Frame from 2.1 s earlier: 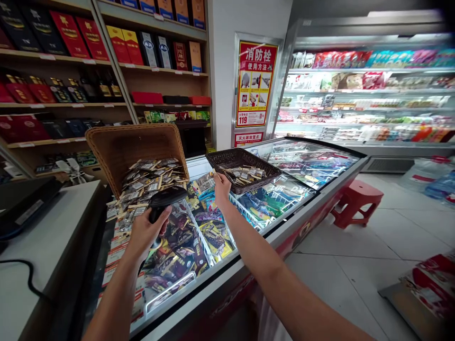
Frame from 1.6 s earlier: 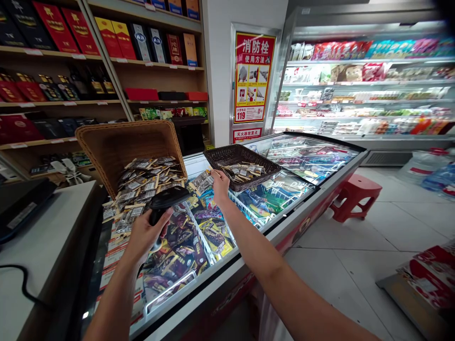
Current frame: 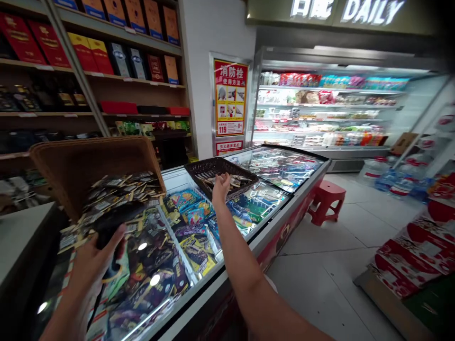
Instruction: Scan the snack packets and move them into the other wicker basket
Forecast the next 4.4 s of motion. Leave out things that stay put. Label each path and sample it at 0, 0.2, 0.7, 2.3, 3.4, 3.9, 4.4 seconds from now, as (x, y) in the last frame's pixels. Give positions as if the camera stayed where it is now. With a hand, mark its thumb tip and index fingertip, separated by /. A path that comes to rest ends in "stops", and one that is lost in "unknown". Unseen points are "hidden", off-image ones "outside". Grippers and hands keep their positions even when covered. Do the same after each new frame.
black handheld barcode scanner: (115, 221) (32, 238) (20, 245) (149, 225) (18, 244) (63, 234) (99, 226)
clear gold-edged snack packet: hidden hidden hidden hidden hidden (97, 249) (178, 204)
left hand: (132, 226)/(119, 242) (60, 233)/(57, 249) (45, 239)/(49, 255) (155, 235)/(146, 248) (42, 239)/(43, 257) unknown
right hand: (220, 177)/(225, 171) (179, 197)/(178, 192) (86, 258)/(117, 233) (186, 194)/(194, 193) (167, 202)/(172, 200) (80, 262)/(104, 240) (172, 207)/(178, 205)

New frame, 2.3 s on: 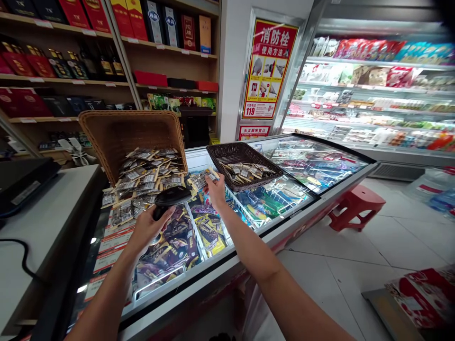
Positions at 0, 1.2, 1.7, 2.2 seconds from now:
black handheld barcode scanner: (169, 199) (70, 197) (102, 194) (129, 192)
clear gold-edged snack packet: hidden hidden (127, 210) (196, 184)
left hand: (174, 209)/(166, 218) (86, 196)/(88, 209) unknown
right hand: (204, 175)/(212, 175) (187, 180)/(191, 179) (115, 218)/(132, 203) (191, 186)/(196, 184)

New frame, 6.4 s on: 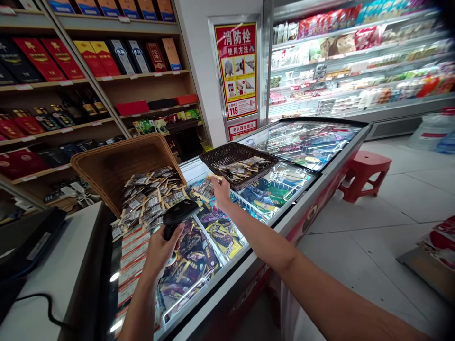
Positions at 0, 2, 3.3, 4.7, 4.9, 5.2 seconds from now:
black handheld barcode scanner: (178, 214) hidden (171, 213) hidden (72, 245) (83, 239)
clear gold-edged snack packet: hidden (174, 199) (204, 184) hidden hidden hidden
right hand: (211, 176)/(211, 179) (178, 196)/(182, 199) (214, 176)/(214, 179) (164, 206)/(167, 208) (140, 211)/(143, 214) (159, 202)/(161, 205)

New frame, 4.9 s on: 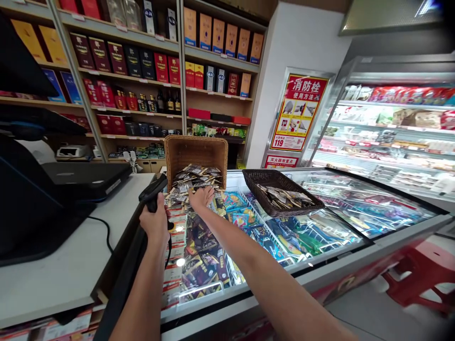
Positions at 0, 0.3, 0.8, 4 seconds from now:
black handheld barcode scanner: (152, 191) (160, 191) (219, 204) (225, 206)
clear gold-edged snack packet: hidden (198, 193) (244, 196) hidden
left hand: (164, 192)/(162, 204) (172, 191)/(167, 204) (227, 214)/(215, 222) (231, 216)/(219, 223)
right hand: (188, 191)/(190, 194) (205, 190)/(205, 194) (255, 186)/(252, 191) (258, 188)/(255, 193)

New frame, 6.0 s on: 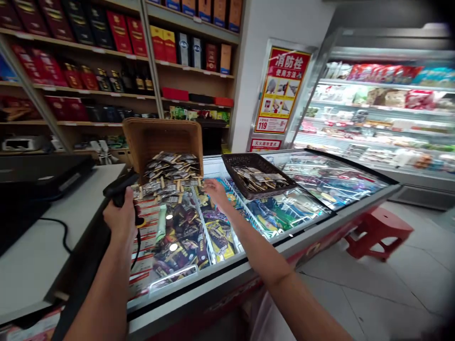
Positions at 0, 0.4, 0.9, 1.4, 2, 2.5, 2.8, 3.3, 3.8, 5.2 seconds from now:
black handheld barcode scanner: (120, 187) (128, 187) (137, 187) (174, 190) (187, 192) (183, 191) (183, 190) (185, 192) (191, 194) (162, 187)
clear gold-edged snack packet: hidden hidden (176, 181) (216, 185) (220, 181) (224, 187) (220, 186) (218, 183) (220, 180) hidden
right hand: (204, 183)/(205, 182) (157, 187)/(157, 179) (181, 177)/(183, 178) (225, 179)/(228, 181) (223, 181)/(229, 176) (228, 177)/(234, 179) (223, 180)/(229, 178) (223, 182)/(228, 177) (228, 180)/(233, 174) (280, 158)/(283, 155)

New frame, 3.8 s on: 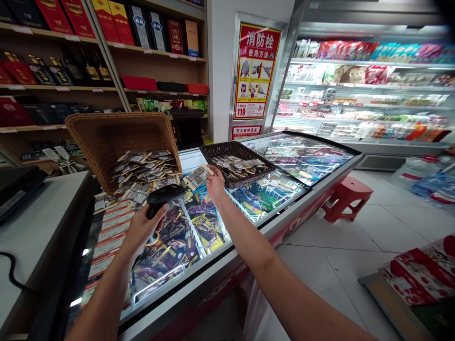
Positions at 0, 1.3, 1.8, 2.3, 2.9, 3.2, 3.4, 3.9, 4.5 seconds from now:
black handheld barcode scanner: (164, 196) (127, 194) (108, 196) (86, 199) (163, 197) (159, 195) (155, 194) (151, 194) (170, 199)
clear gold-edged snack packet: hidden hidden hidden (152, 190) (197, 179) (200, 184) (193, 192) (195, 186) (200, 181)
left hand: (172, 208)/(161, 215) (142, 195)/(137, 208) unknown
right hand: (206, 174)/(211, 167) (256, 146)/(259, 142) (139, 194)/(141, 189) (151, 192)/(159, 190) (204, 171)/(207, 175) (204, 175)/(204, 176) (192, 185)/(194, 183) (197, 194)/(199, 183) (204, 173)/(206, 175)

